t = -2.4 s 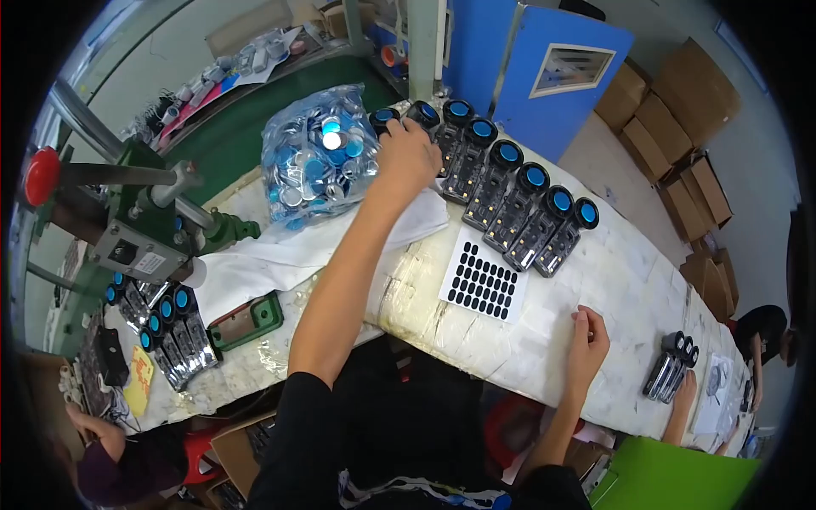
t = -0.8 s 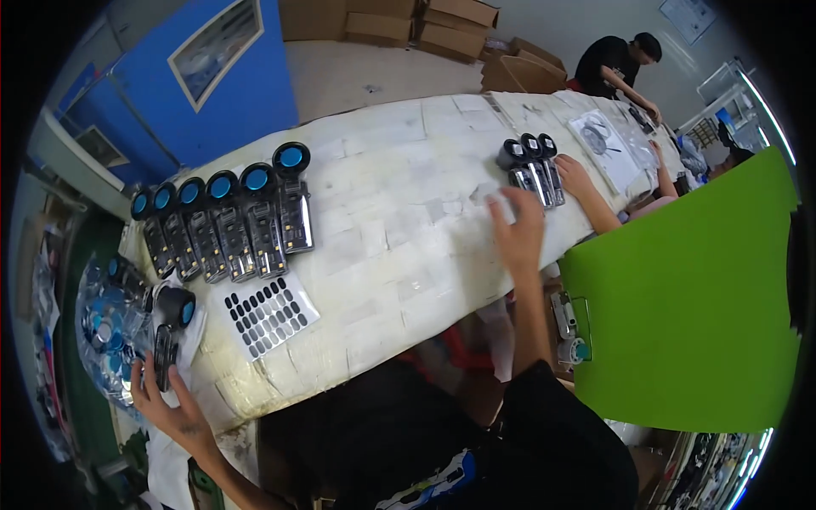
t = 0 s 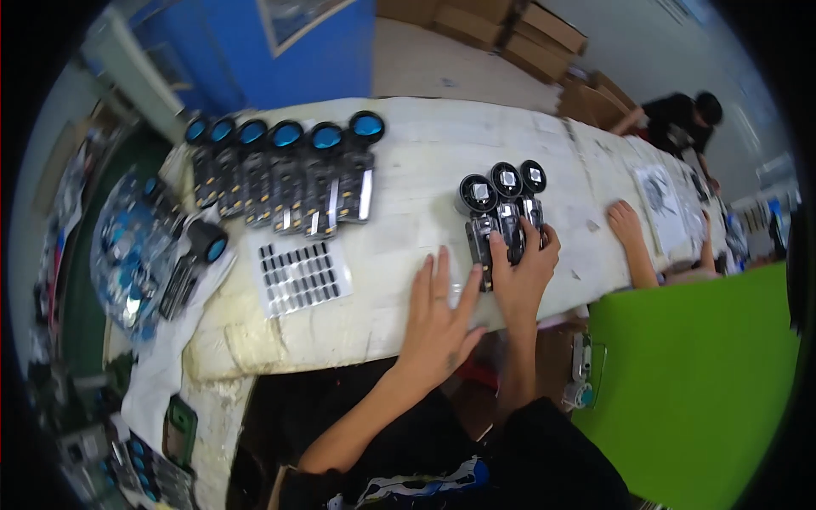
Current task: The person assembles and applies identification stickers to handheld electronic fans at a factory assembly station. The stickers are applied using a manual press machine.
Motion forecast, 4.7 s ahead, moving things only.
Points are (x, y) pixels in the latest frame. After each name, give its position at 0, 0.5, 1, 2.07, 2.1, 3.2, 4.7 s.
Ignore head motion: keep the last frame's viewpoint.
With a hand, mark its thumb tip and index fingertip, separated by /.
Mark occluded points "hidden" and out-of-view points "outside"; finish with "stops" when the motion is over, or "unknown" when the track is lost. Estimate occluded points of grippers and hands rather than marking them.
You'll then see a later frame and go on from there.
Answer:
black handheld fan: (482, 232) (433, 247) (422, 260) stops
black handheld fan: (510, 217) (456, 233) (451, 243) stops
black handheld fan: (533, 208) (477, 222) (472, 235) stops
left hand: (473, 327)/(472, 271) (226, 330)/(207, 306) (131, 281)/(126, 270) (116, 269)/(113, 262) (114, 268)/(110, 260) (129, 273)/(121, 260) (399, 375)/(422, 381)
right hand: (494, 238)/(524, 221) (466, 232)/(474, 204) (177, 244)/(167, 234) (150, 232)/(138, 222) (152, 232)/(139, 220) (158, 248)/(144, 234) (431, 405)/(426, 391)

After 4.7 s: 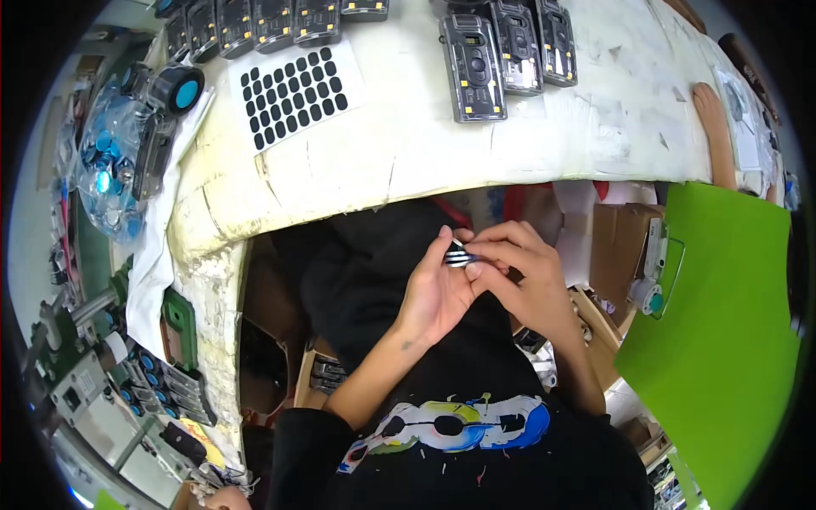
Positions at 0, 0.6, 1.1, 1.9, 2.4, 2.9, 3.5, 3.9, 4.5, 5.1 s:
round blue metal cap: (458, 256) (459, 256) (502, 235) (512, 69) outside outside outside outside outside outside
left hand: (440, 228)/(470, 237) (449, 223)/(471, 241) (480, 226)/(507, 266) (471, 178)/(491, 143) (398, 184)/(424, 137) (381, 187)/(407, 129) (383, 186)/(410, 127) (389, 180)/(402, 119) (390, 164)/(393, 96) (426, 163)/(409, 72)
right hand: (479, 271)/(474, 249) (538, 240)/(544, 210) (503, 256)/(505, 225) (535, 99)/(519, 45) outside outside outside outside (490, 2)/outside (461, 122)/(418, 82)

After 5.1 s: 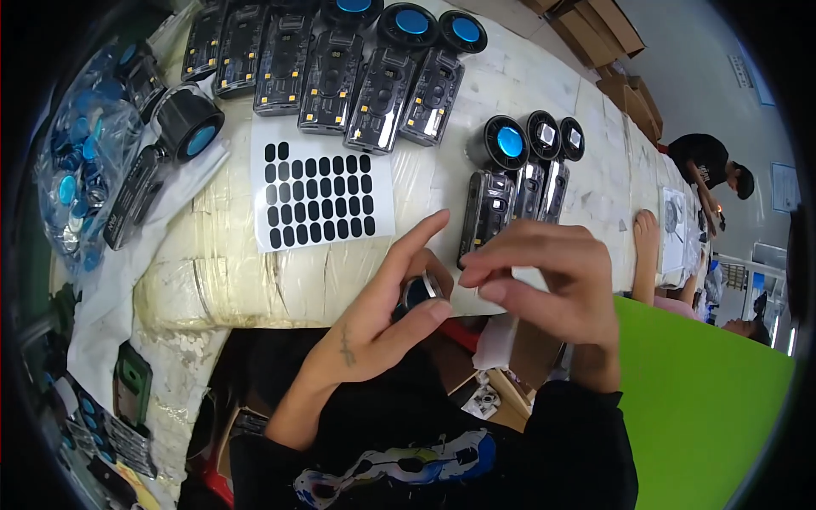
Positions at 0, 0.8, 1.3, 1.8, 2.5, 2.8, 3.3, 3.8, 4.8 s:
round blue metal cap: (427, 288) (413, 291) (453, 297) (552, 136) (544, 134) (546, 135) stops
round blue metal cap: hidden (373, 316) (404, 315) (418, 284) (419, 274) (432, 263) (453, 277) (446, 291) (584, 141)
round blue metal cap: hidden hidden hidden (410, 302) (410, 296) hidden hidden hidden (403, 280)
left hand: (449, 313)/(445, 218) (414, 305)/(408, 240) (438, 315)/(437, 228) (419, 297)/(434, 238) (422, 290)/(430, 227) (430, 283)/(438, 216) (453, 298)/(455, 201) (430, 301)/(437, 213) (408, 280)/(421, 212)
right hand: (492, 299)/(475, 262) (473, 321)/(464, 301) (476, 300)/(474, 275) (562, 154)/(564, 136) (555, 174)/(553, 152) (549, 174)/(549, 154) (485, 298)/(476, 268) (449, 314)/(437, 289) (585, 157)/(591, 141)

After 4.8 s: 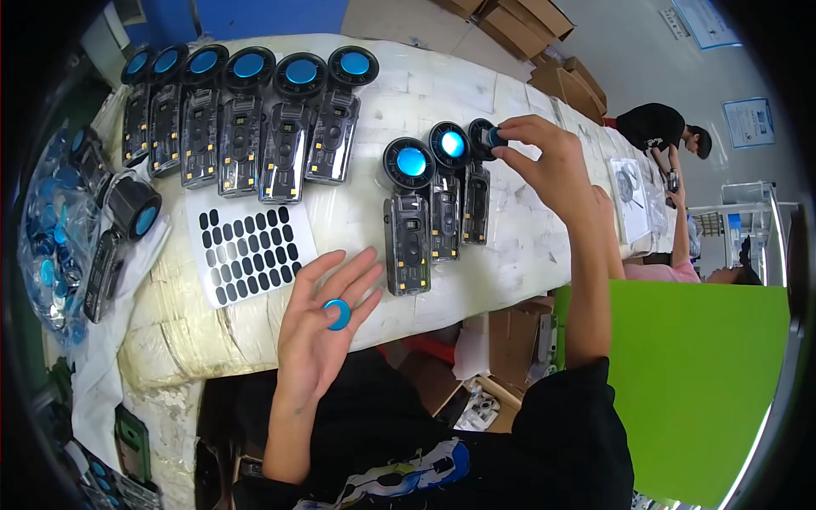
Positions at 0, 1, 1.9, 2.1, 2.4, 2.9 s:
round blue metal cap: (495, 136) (485, 134) (472, 153) stops
round blue metal cap: (335, 314) (336, 313) (295, 343) (258, 357) (141, 390) (43, 230)
left hand: (338, 313)/(341, 248) (338, 310)/(341, 247) (237, 308)/(298, 258) (194, 349)/(235, 281) (144, 443)/(136, 383) (261, 374)/(258, 349)
right hand: (501, 151)/(504, 134) (491, 157)/(486, 134) (383, 300)/(363, 270) (290, 359)/(257, 341) (160, 384)/(129, 376) (43, 225)/(48, 190)

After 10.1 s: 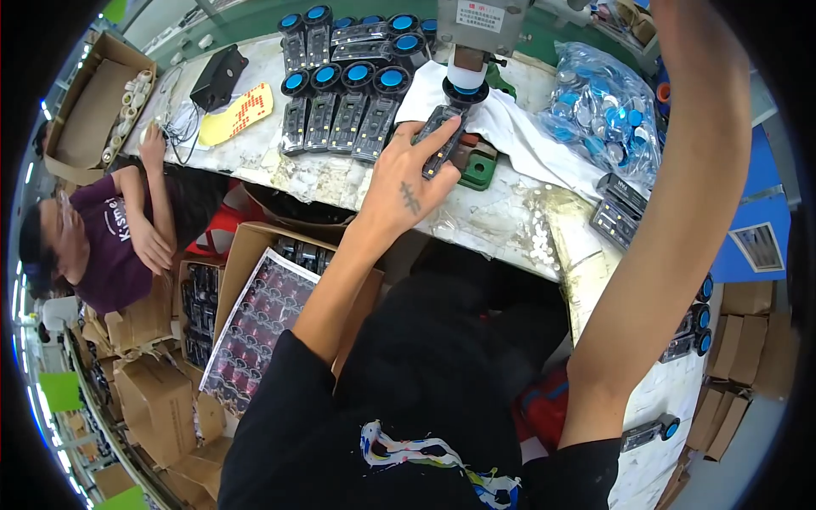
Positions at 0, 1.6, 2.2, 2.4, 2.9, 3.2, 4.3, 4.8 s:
black handheld fan: (446, 129) (662, 197) (631, 171) (631, 171) (631, 171) (631, 171) (631, 171) hidden
black handheld fan: (648, 432) (648, 432) (648, 432) (647, 424) (570, 305) (443, 161) (446, 123) (444, 122)
round blue metal cap: (465, 89) (705, 210) (698, 240) (698, 240) hidden hidden hidden hidden
round blue metal cap: (671, 428) (671, 428) (671, 428) (669, 424) (615, 290) (475, 120) (468, 90) (464, 93)
left hand: (448, 168)/(452, 122) (638, 214)/(669, 200) (619, 396)/(647, 390) (613, 448)/(645, 434) (538, 340)/(582, 329) (429, 213)/(461, 174) (438, 166)/(462, 125) (437, 164)/(458, 124)

